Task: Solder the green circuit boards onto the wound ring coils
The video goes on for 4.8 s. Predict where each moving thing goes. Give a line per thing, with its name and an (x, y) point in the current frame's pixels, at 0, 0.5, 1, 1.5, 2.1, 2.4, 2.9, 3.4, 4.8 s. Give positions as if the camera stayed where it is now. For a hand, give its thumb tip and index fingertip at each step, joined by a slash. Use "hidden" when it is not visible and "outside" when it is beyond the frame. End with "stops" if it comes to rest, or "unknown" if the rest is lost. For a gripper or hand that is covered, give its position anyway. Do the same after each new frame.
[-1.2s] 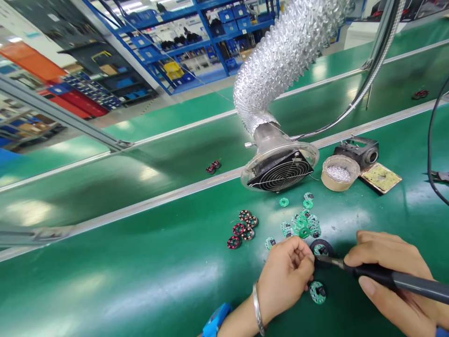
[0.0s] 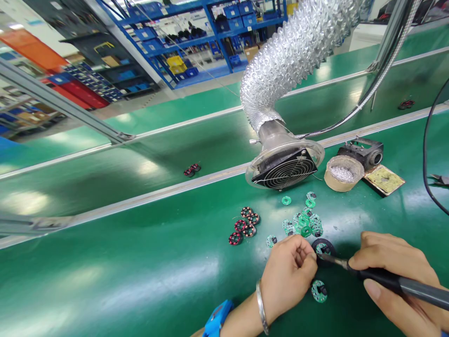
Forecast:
soldering iron with black and grey handle: (388, 279) (397, 281) (393, 260) (353, 261) (357, 267) (357, 270) (356, 266) (394, 276) (372, 259)
left hand: (310, 259)/(313, 264) (312, 257)/(313, 264) (313, 261)/(314, 259) (321, 259)/(320, 247) (318, 266)/(321, 264) (317, 259)/(318, 264) (311, 258)/(315, 265) stops
right hand: (369, 280)/(354, 275) (377, 281)/(363, 279) (365, 255)/(351, 237) (332, 251)/(319, 245) (342, 260)/(326, 262) (341, 263)/(325, 267) (342, 260)/(324, 253) (374, 280)/(358, 274) (351, 257)/(335, 243)

